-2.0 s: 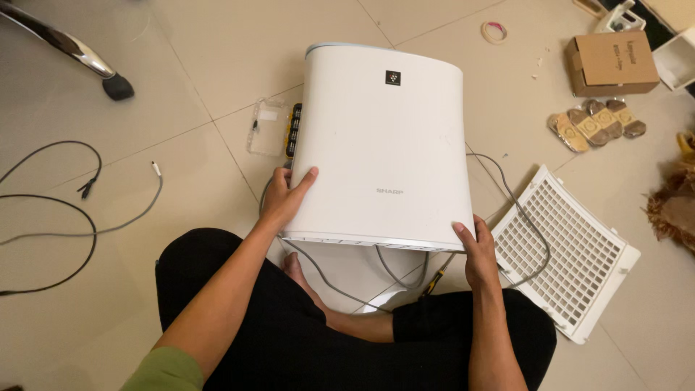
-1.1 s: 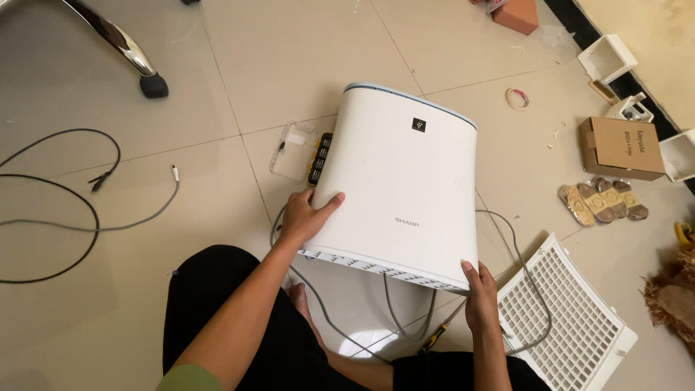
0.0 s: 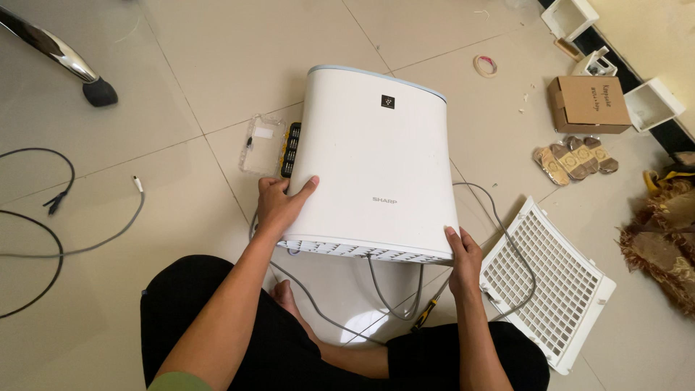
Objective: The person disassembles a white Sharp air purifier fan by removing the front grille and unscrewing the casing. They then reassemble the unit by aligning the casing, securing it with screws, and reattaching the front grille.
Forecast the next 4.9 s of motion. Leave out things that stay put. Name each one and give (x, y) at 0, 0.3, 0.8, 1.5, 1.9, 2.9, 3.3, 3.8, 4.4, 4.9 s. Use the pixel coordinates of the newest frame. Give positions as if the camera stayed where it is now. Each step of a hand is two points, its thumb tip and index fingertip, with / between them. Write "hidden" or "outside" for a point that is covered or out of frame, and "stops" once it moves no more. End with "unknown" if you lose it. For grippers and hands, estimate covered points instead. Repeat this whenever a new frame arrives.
white Sharp air purifier: (372, 163) (372, 163) (380, 162) (397, 167) (425, 180) (415, 164) (411, 160) (397, 162) (383, 171) (369, 168)
left hand: (317, 182)/(297, 191) (315, 183)/(296, 191) (317, 179)/(302, 186) (360, 231)/(328, 207) (395, 254)/(372, 225) (394, 247)/(356, 213) (388, 242)/(350, 211) (377, 263)/(332, 215) (327, 254)/(307, 218) (306, 244)/(288, 219)
right hand: (449, 230)/(449, 226) (447, 229)/(453, 225) (447, 225)/(454, 221) (490, 219)/(484, 221) (532, 215)/(516, 212) (528, 206)/(515, 207) (525, 201)/(514, 204) (483, 255)/(493, 220) (446, 253)/(462, 224) (432, 242)/(439, 226)

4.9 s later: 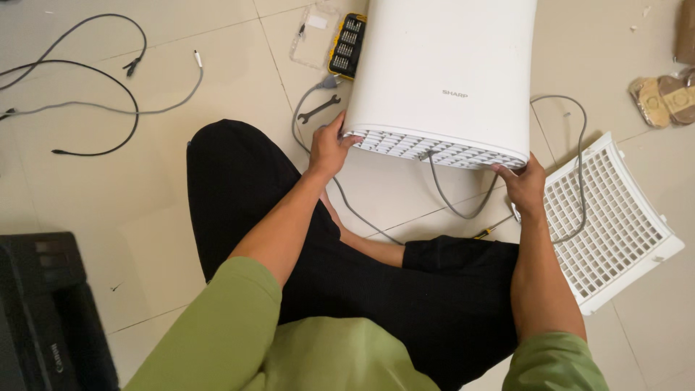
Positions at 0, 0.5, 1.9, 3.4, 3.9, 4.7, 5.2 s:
white Sharp air purifier: (445, 65) (449, 81) (468, 60) (506, 86) (504, 84) (501, 75) (497, 75)
yellow and black screwdriver bit case with clear lid: (347, 46) (347, 46) (347, 46) (370, 51) (372, 51) (365, 54) (369, 61)
left hand: (360, 139)/(346, 110) (356, 136)/(348, 113) (408, 185)/(398, 160) (428, 61)/(425, 19) (428, 52)/(426, 17) (446, 31)/(410, 19) (454, 19)/(393, 40)
right hand: (494, 166)/(506, 150) (492, 169)/(510, 159) (550, 162)/(576, 145) (539, 181)/(532, 188) (536, 180)/(529, 184) (501, 177)/(504, 183) (498, 179)/(502, 185)

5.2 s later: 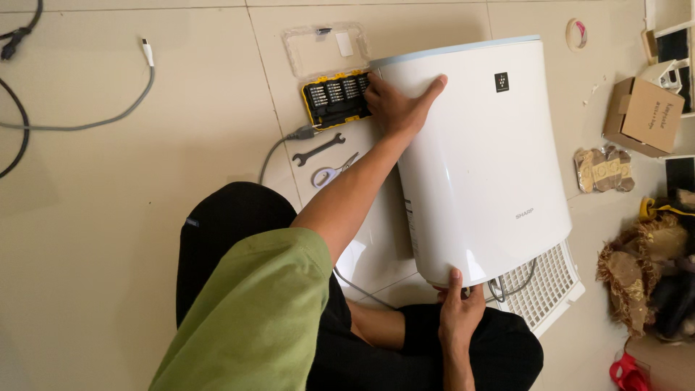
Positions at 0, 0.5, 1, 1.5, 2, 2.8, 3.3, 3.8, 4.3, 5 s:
white Sharp air purifier: (476, 159) (474, 160) (477, 174) (461, 179) (437, 194) (441, 170) (447, 169) (440, 168) (460, 174) (445, 196)
left hand: (445, 82)/(368, 74) (443, 80)/(368, 71) (440, 88)/(370, 55) (429, 85)/(374, 48) (403, 83)/(375, 36) (481, 91)/(474, 78) (477, 83)/(471, 74) (473, 81)/(468, 72) (467, 104)/(476, 60) (359, 298)/(345, 191)
right hand: (455, 269)/(453, 268) (503, 277)/(505, 279) (589, 213)/(555, 209) (560, 235)/(537, 227) (513, 252)/(503, 235) (468, 266)/(490, 215) (469, 259)/(492, 212) (467, 260)/(482, 212) (473, 262)/(496, 214) (465, 272)/(491, 230)

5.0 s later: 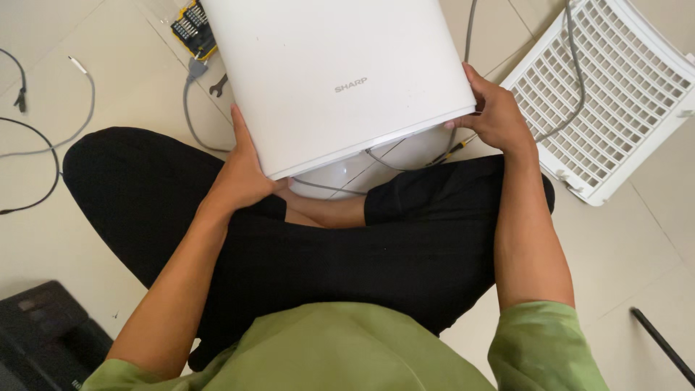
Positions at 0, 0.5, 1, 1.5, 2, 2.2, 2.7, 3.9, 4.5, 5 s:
white Sharp air purifier: (337, 60) (353, 43) (311, 10) outside (334, 9) (355, 7) (351, 22) (376, 9) (383, 31) (371, 24)
left hand: (292, 182)/(228, 104) (295, 129)/(264, 95) (314, 110)/(262, 94) (318, 109)/(266, 85) (316, 111)/(278, 96) (312, 113)/(274, 95) (309, 118)/(275, 95) (289, 91)/(299, 86) (296, 83)/(297, 75) (302, 88)/(283, 69)
right hand: (446, 126)/(461, 62) (455, 103)/(468, 69) (354, 60)/(352, 10) (260, 124)/(249, 65) (424, 16)/outside (491, 16)/(487, 30) (466, 29)/(478, 40) (496, 48)/(482, 57) (501, 52)/(485, 60) (481, 58)/(487, 61)

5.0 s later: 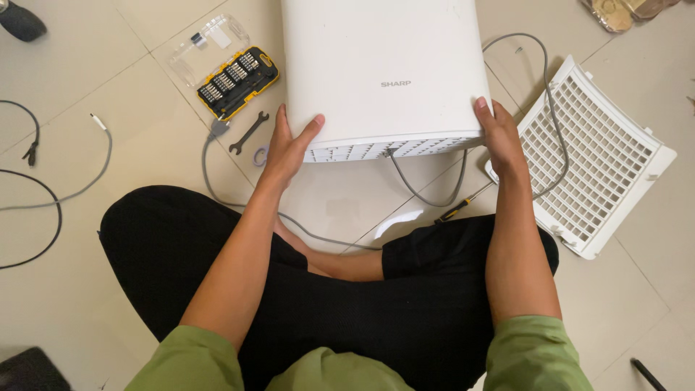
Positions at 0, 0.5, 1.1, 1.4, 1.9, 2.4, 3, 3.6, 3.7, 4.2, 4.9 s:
white Sharp air purifier: (383, 65) (385, 64) (387, 56) (390, 48) (405, 38) (429, 29) (450, 24) (473, 27) (473, 33) (471, 58) (462, 54)
left hand: (321, 120)/(291, 102) (323, 119)/(292, 103) (317, 114)/(294, 106) (317, 115)/(295, 105) (316, 114)/(303, 105) (339, 109)/(315, 96) (354, 110)/(346, 112) (363, 110)/(369, 114) (367, 111)/(360, 113) (367, 113)/(354, 118) (385, 115)/(400, 112)
right hand: (481, 99)/(477, 102) (482, 96)/(472, 108) (505, 90)/(470, 96) (504, 94)/(480, 93) (530, 91)/(488, 90) (584, 59)/(531, 61) (595, 81)/(558, 79) (617, 68)/(571, 61) (619, 80)/(570, 72) (623, 83)/(562, 76) (506, 84)/(508, 72)

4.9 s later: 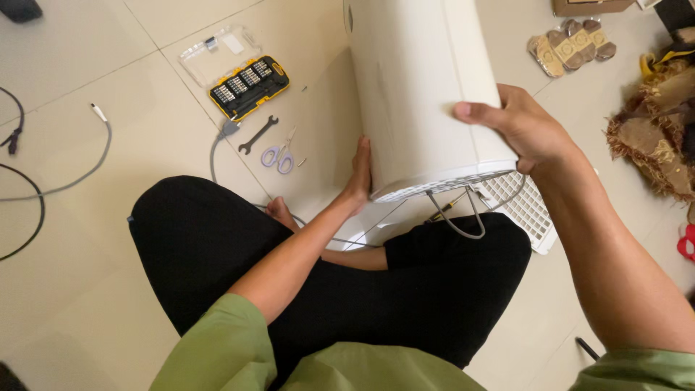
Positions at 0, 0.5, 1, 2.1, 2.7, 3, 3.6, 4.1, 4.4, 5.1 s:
white Sharp air purifier: (429, 92) (393, 83) (398, 72) (385, 64) (379, 64) (380, 86) (388, 98) (389, 96) (387, 99) (383, 88)
small silver screw: (304, 88) (304, 88) (304, 88) hidden hidden (343, 113) (492, 172) (506, 156) (504, 148) (354, 121)
left hand: (364, 139)/(377, 137) (387, 145)/(393, 139) (345, 133)/(359, 131) (337, 143)/(332, 132) (337, 139)/(327, 128) (323, 136)/(329, 132) (325, 144)/(330, 141) (324, 146)/(330, 143) (321, 145)/(329, 143) (319, 144)/(321, 133)
right hand: (461, 118)/(464, 109) (388, 164)/(449, 123) (349, 136)/(409, 107) (294, 89)/(293, 88) (280, 100)/(277, 98) (355, 122)/(352, 117) (495, 173)/(495, 170) (509, 160)/(508, 158) (512, 146)/(508, 146) (361, 129)/(354, 125)

